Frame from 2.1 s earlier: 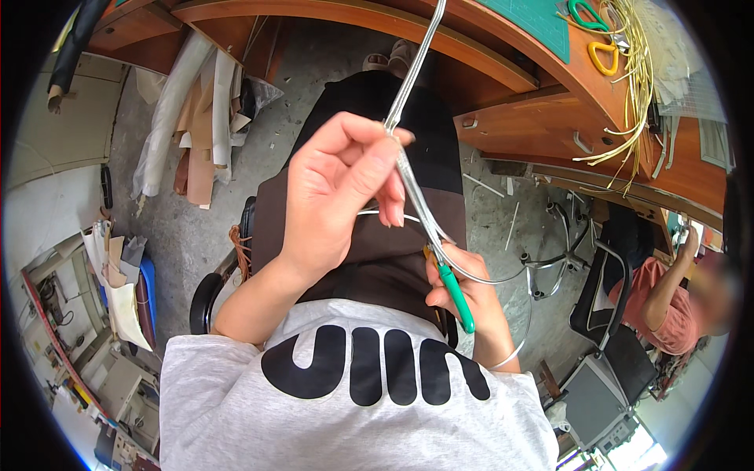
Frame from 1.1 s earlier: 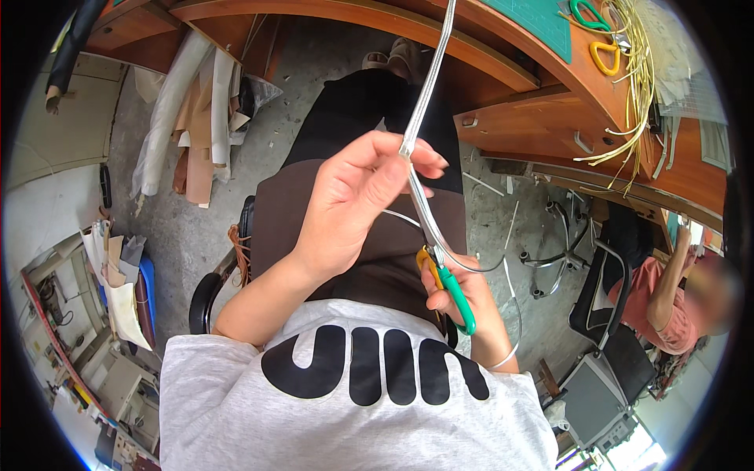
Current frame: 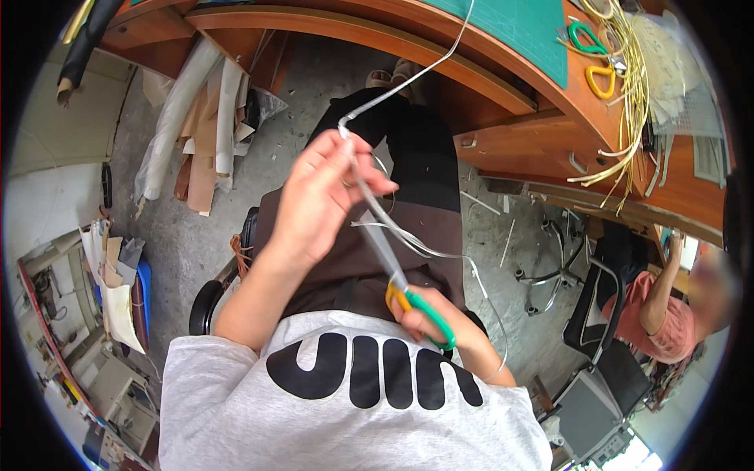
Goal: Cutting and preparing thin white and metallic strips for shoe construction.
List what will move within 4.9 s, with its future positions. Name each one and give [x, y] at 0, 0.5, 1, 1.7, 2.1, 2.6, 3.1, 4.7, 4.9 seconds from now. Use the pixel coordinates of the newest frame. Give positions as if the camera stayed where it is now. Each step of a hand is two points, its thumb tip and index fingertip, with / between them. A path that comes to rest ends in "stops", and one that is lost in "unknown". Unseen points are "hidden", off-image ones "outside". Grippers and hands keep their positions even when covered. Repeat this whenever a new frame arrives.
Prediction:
large scissors with green and yellow handles: [401, 286] [422, 245] [475, 235] [480, 195] [659, 21] [646, 7] [523, 152] [588, 65] [441, 181]
long silver strip: [383, 97] [439, 86] outside outside outside outside outside [351, 35] [376, 70]
short split piece of silver strip: hidden hidden [365, 190] [355, 173] [507, 82] [521, 50] [530, 38] [540, 35] [540, 35]
left hand: [346, 138]/[366, 148] [353, 195]/[362, 206] [349, 199]/[380, 189] [443, 197]/[476, 163] [429, 124]/[449, 129] [455, 84]/[469, 84] [463, 83]/[472, 104] [340, 74]/[374, 75] [373, 93]/[415, 97]
right hand: [395, 315]/[406, 320] [413, 286]/[433, 260] [409, 283]/[432, 256] [399, 204]/[428, 171] outside/[628, 5] outside [522, 185]/[533, 168] [545, 71]/[557, 72] [405, 227]/[424, 209]

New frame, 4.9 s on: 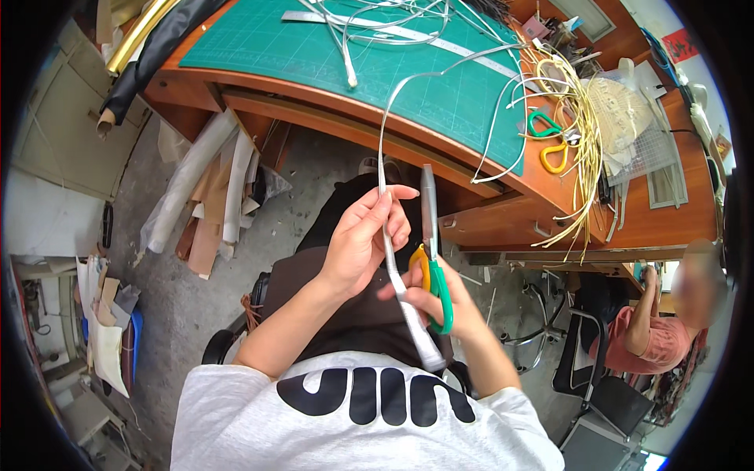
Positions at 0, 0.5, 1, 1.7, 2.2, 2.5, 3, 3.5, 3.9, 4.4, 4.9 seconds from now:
large scissors with green and yellow handles: [430, 253] [426, 281] [464, 284] [452, 281] [430, 293] [446, 281] [410, 323] stops
long silver strip: [382, 171] [389, 174] [385, 199] [362, 207] [356, 202] [358, 202] [348, 207] [350, 210] [349, 211] [350, 211] [356, 209]
left hand: [384, 192]/[412, 194] [389, 169]/[421, 168] [418, 274]/[418, 281] [401, 269]/[406, 271] [404, 272]/[405, 271] [398, 258]/[403, 270] [371, 232]/[375, 247] [371, 235]/[376, 251] [372, 237]/[376, 252] [375, 237]/[380, 254] [383, 242]/[390, 257]
right hand: [406, 288]/[419, 274] [383, 303]/[401, 295] [414, 299]/[426, 296] [400, 306]/[421, 283] [406, 292]/[419, 281] [406, 302]/[401, 290] [406, 364]/[408, 338] [411, 365]/[408, 342] [399, 369]/[419, 341] [403, 367]/[411, 342] [410, 367]/[415, 345]

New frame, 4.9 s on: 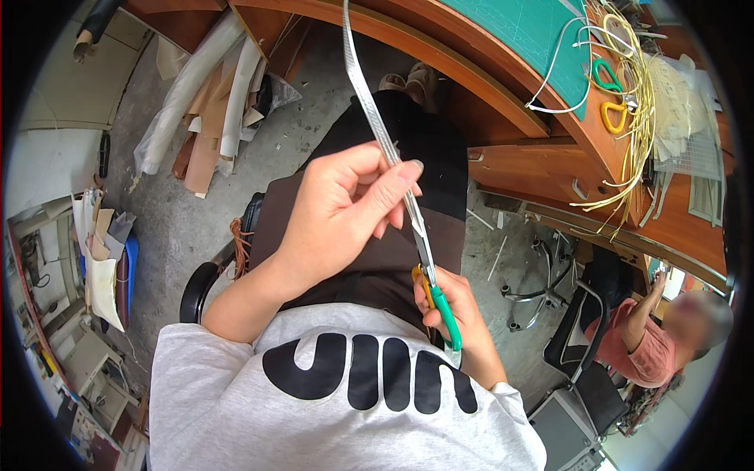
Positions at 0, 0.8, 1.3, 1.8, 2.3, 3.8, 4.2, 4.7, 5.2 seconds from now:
large scissors with green and yellow handles: [430, 276] [430, 279] [429, 275] [430, 283] [425, 262] [411, 301] [415, 299] [420, 301] [424, 294]
long silver strip: [376, 120] [385, 128] [393, 121] [450, 38] [382, 7] [396, 158] [401, 161] [410, 157] [410, 164]
right hand: [417, 331]/[424, 299] [410, 333]/[426, 301] [413, 330]/[424, 300] [417, 312]/[421, 310] [431, 296]/[410, 292] [414, 349]/[406, 324] [429, 348]/[397, 313] [412, 347]/[415, 318] [420, 337]/[421, 310]

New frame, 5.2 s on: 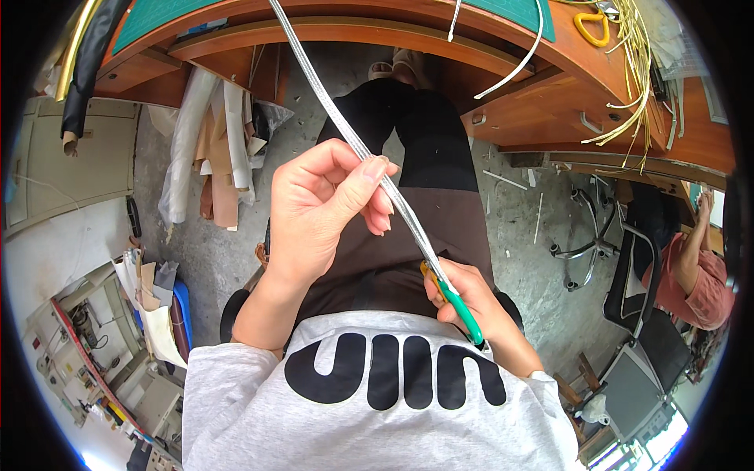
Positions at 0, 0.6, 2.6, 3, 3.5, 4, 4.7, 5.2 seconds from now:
left hand: [374, 163]/[381, 176] [378, 173]/[385, 181] [384, 167]/[387, 181] [348, 150]/[372, 159] [374, 169]/[384, 176] [369, 170]/[378, 174] [349, 151]/[362, 159] [368, 168]/[378, 180]
right hand: [434, 325]/[441, 295] [419, 329]/[443, 294] [425, 328]/[450, 294] stops

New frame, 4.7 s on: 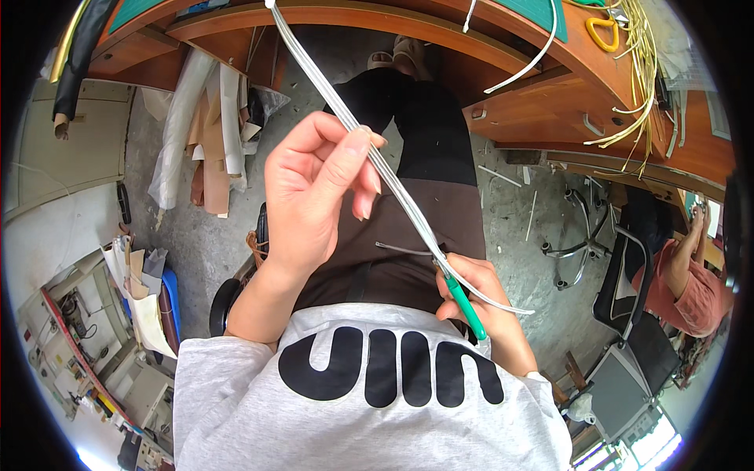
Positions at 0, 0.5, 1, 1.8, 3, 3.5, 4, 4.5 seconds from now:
long silver strip: [360, 135] [371, 142] [369, 135] [363, 136] [362, 137] [374, 140] [369, 141] [380, 146]
left hand: [356, 137]/[367, 146] [374, 156]/[383, 168] [367, 141]/[376, 154] [360, 134]/[371, 143] [350, 134]/[364, 141] [373, 154]/[383, 156] [363, 137]/[374, 147] [387, 159]/[392, 165]

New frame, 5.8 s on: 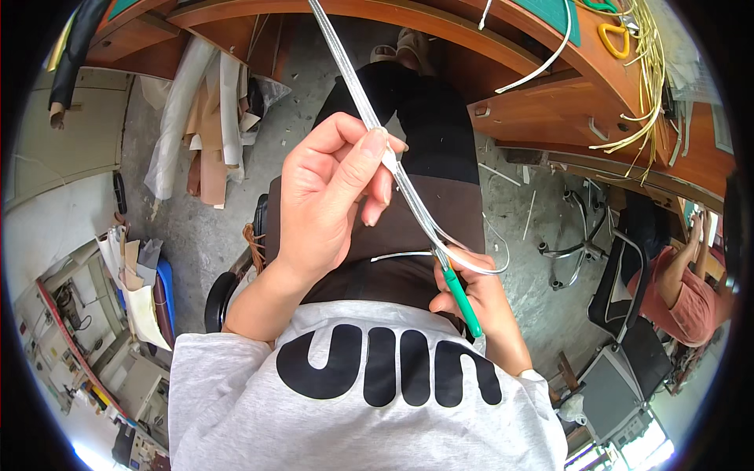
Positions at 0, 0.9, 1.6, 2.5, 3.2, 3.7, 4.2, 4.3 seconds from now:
long silver strip: [379, 134] [390, 143] [384, 145] [377, 137] [375, 149] [381, 148] [366, 152] [368, 152]
left hand: [373, 138]/[384, 157] [392, 161]/[407, 172] [388, 172]/[415, 167] [376, 143]/[383, 160] [379, 179]/[404, 172] [394, 188]/[413, 180] [389, 189]/[399, 184] [389, 190]/[399, 185]
right hand: [418, 316]/[450, 278] [420, 313]/[441, 275] [431, 327]/[432, 287] [434, 321]/[435, 288] [429, 330]/[441, 292] [434, 320]/[429, 290] [426, 328]/[436, 292] [424, 330]/[434, 293]

